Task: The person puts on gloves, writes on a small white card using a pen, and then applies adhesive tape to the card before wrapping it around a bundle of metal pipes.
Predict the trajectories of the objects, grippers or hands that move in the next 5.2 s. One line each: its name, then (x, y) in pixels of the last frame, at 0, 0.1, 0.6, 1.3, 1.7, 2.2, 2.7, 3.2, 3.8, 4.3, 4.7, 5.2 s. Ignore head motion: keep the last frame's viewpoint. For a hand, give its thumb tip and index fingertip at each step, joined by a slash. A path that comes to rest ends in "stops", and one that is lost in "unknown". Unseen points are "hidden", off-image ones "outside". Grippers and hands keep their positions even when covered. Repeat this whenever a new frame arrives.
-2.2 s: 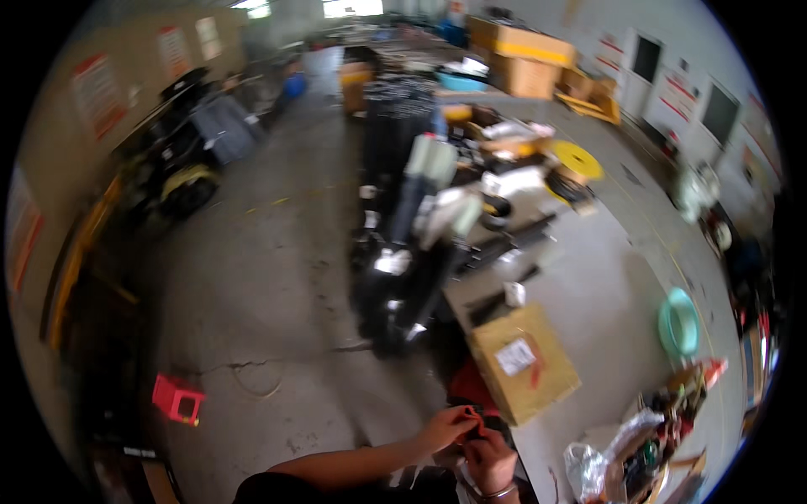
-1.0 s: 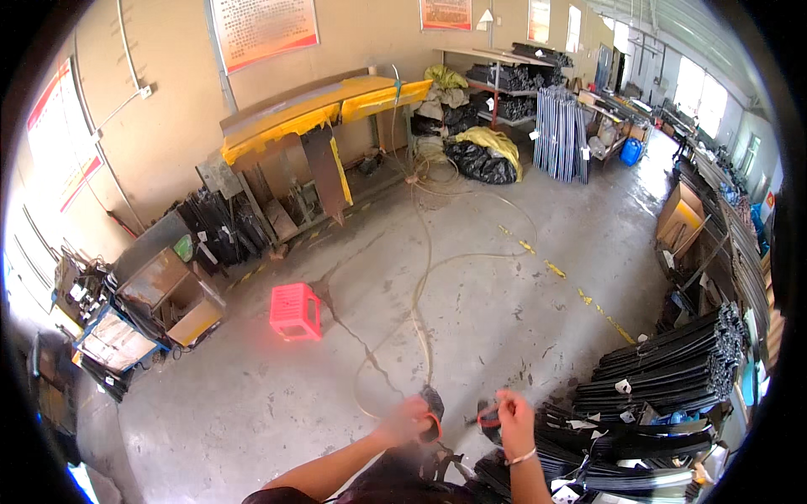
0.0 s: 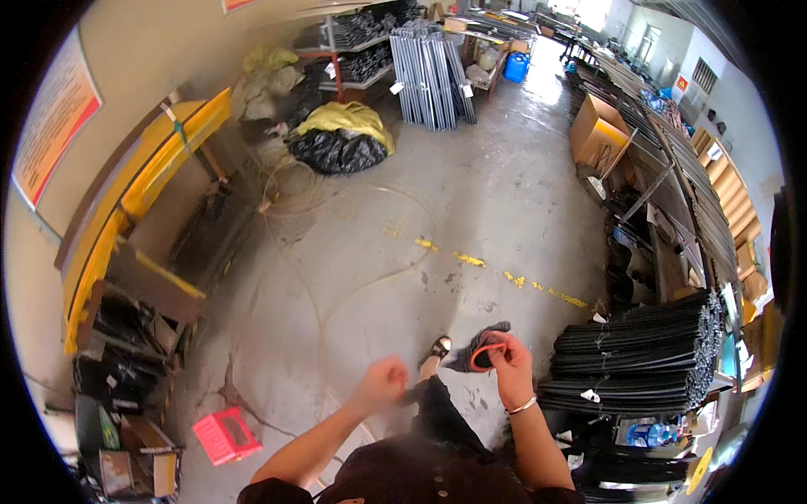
left hand: (404, 381)/(408, 376) (421, 348)/(421, 341) (476, 209)/(474, 211) (530, 113)/(528, 113) (548, 94)/(548, 102) (556, 92)/(555, 93) (553, 77)/(553, 78) (539, 67)/(539, 67) (539, 66)/(537, 67) (539, 59)/(538, 60) (536, 49)/(534, 49) (530, 46)/(528, 43)
right hand: (489, 350)/(487, 337) (476, 335)/(474, 321) (473, 246)/(477, 248) (531, 118)/(524, 116) (554, 74)/(542, 67) (563, 69)/(556, 61) (554, 79)/(552, 77) (532, 87)/(531, 89) (534, 81)/(533, 83) (527, 73)/(523, 72) (523, 65)/(520, 66) (533, 51)/(530, 51)

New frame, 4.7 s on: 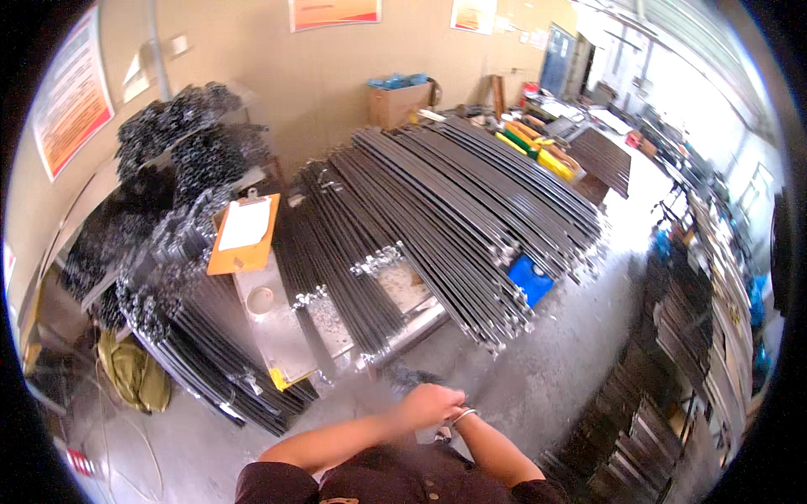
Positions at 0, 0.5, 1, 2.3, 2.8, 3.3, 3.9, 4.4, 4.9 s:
left hand: (459, 411)/(459, 401) (435, 396)/(445, 369) (435, 414)/(433, 400) (392, 312)/(426, 308) (375, 302)/(400, 282) (423, 317)/(419, 282) (406, 313)/(399, 288) (379, 329)/(361, 285) (325, 441)/(329, 431)
right hand: (425, 393)/(424, 383) (442, 408)/(438, 398) (444, 397)/(444, 395) (409, 390)/(417, 387) (392, 417)/(393, 403) (407, 355)/(410, 331) (396, 376)/(391, 367) (420, 393)/(417, 374) (522, 421)/(516, 410)

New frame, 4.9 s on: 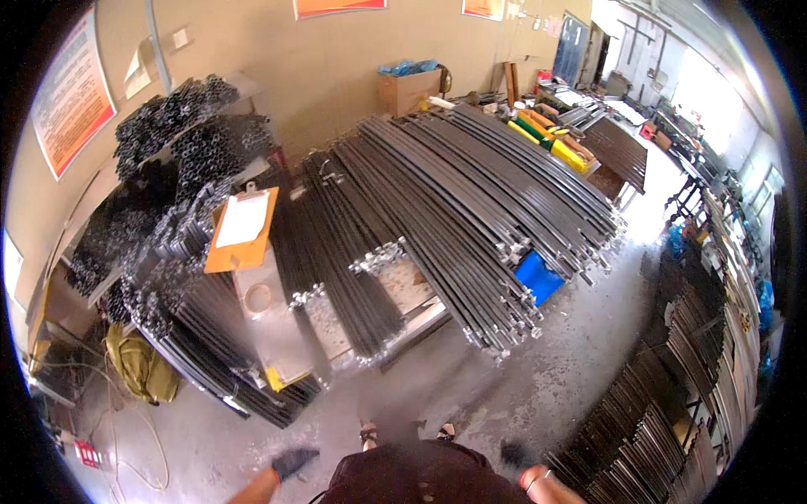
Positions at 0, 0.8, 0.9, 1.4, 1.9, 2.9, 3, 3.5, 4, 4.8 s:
right hand: (523, 427)/(518, 415) (483, 422)/(478, 417) (481, 421)/(476, 416) (487, 432)/(483, 429) (513, 459)/(508, 458) (455, 350)/(456, 336) (436, 337)/(437, 324) (399, 327)/(400, 315) (314, 344)/(308, 332) (322, 375)/(340, 343)

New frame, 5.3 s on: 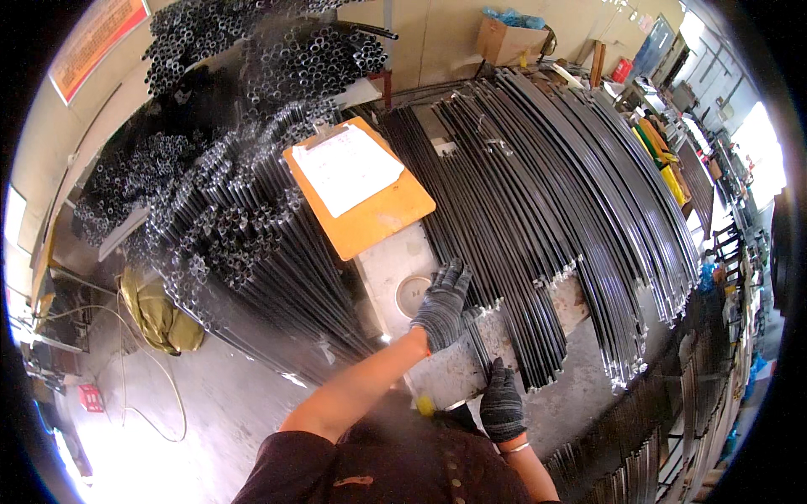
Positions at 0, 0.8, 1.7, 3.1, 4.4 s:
small bundle of black metal pipes: (464, 311) (450, 306) (525, 274) (489, 426) (496, 455)
left hand: (474, 309)/(464, 266) (403, 317)/(402, 272) (441, 328)/(436, 284) (490, 446)/(486, 432) (500, 471)/(494, 458)
right hand: (482, 392)/(501, 362) (474, 409)/(473, 403) (514, 433)/(514, 427) (599, 397)/(605, 390) (607, 424)/(599, 417)

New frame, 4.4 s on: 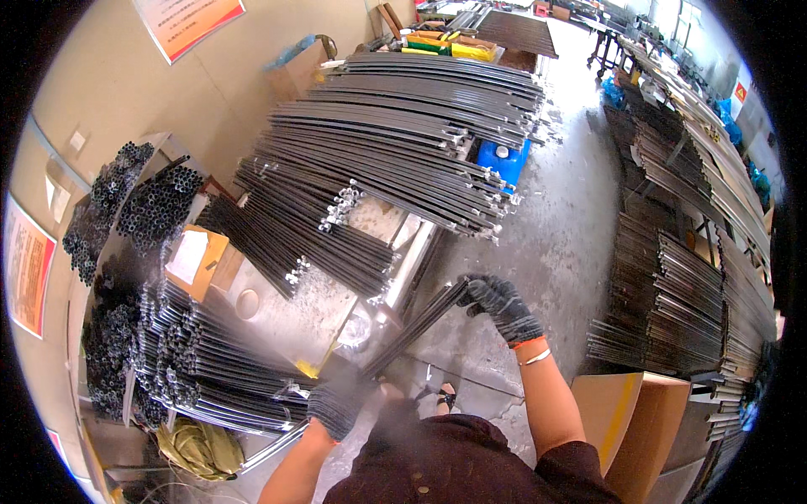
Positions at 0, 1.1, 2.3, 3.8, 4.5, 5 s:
small bundle of black metal pipes: (364, 373) (346, 384) (360, 389) (314, 378) (360, 235) (330, 260)
left hand: (380, 387)/(372, 377) (348, 393)/(339, 359) (358, 398)/(348, 373) (341, 379)/(338, 374) (342, 328)/(336, 297) (295, 346)/(283, 318)
right hand: (477, 277)/(466, 278) (456, 312)/(453, 306) (468, 309)/(462, 314) (456, 342)/(459, 298) (435, 348)/(446, 346) (421, 343)/(431, 338)

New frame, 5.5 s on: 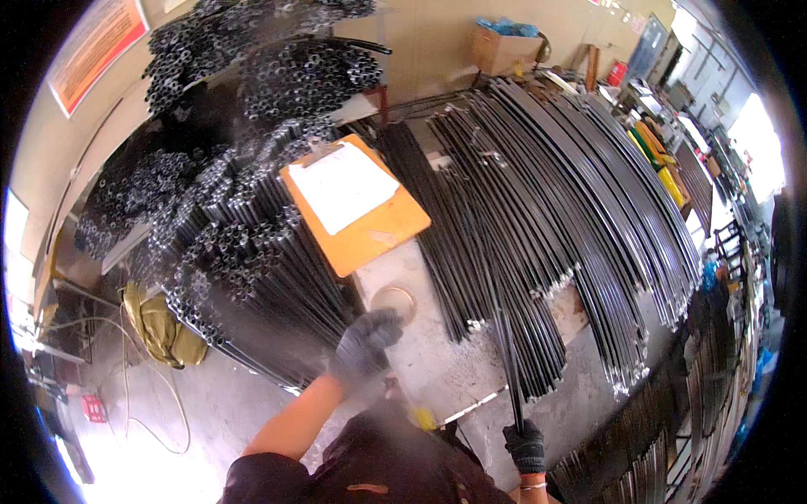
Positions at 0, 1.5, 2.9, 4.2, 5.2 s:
orange clipboard with paper: (353, 203) (347, 199) (352, 204) (273, 261) (290, 251)
small bundle of black metal pipes: (493, 296) (549, 265) (498, 288) (500, 365) (500, 365)
yellow and black utility knife: hidden hidden hidden (350, 208) (381, 182)
left hand: (384, 328)/(391, 314) (341, 270)/(361, 259) (335, 279)/(352, 275) (263, 344)/(270, 329) (280, 333)/(287, 320)
right hand: (508, 430)/(513, 435) (527, 392)/(534, 392) (515, 423)/(537, 407) (379, 232)/(376, 216) (388, 181)/(379, 188)

